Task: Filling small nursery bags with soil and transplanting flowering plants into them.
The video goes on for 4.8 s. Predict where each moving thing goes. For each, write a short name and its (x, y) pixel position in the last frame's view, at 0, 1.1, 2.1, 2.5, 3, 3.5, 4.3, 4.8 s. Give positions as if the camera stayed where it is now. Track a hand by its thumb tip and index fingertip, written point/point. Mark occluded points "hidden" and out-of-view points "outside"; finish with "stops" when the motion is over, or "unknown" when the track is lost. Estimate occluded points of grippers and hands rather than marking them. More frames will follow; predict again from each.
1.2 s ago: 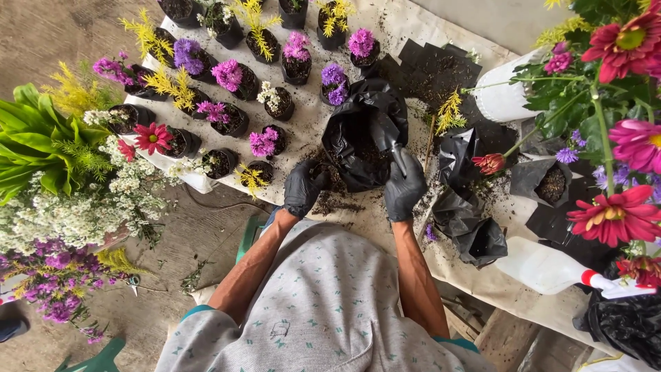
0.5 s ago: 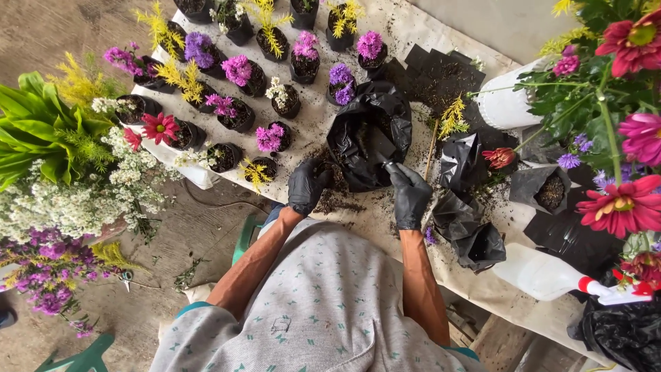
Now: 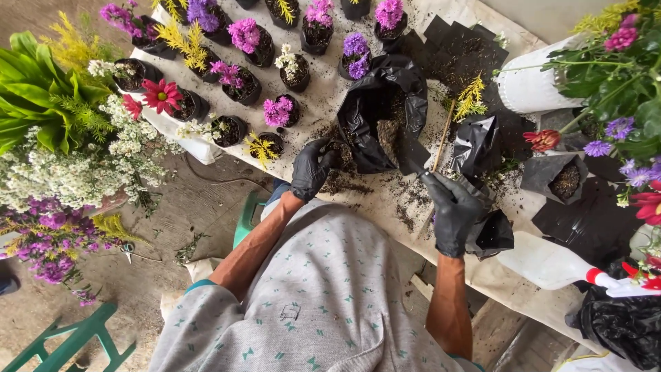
metal trowel with black handle: (416, 165) (381, 177) (394, 162) (391, 140) (392, 158) stops
thin wooden stick: (443, 138) (443, 138) (443, 138) (443, 138) (447, 128) (441, 154) (358, 159) (351, 159)
left hand: (336, 151)/(332, 138) (326, 157)/(326, 141) (337, 152)/(330, 138) (338, 147)/(333, 138) (338, 146)/(332, 138) (337, 178)/(324, 137) (334, 172)/(331, 138) (334, 173)/(329, 138)
right hand: (425, 182)/(434, 173) (393, 188)/(397, 176) (411, 179)/(417, 168) (392, 155)/(401, 147) (437, 138)/(450, 130) (429, 145)/(426, 148) (342, 158)/(346, 157) (335, 158)/(337, 157)

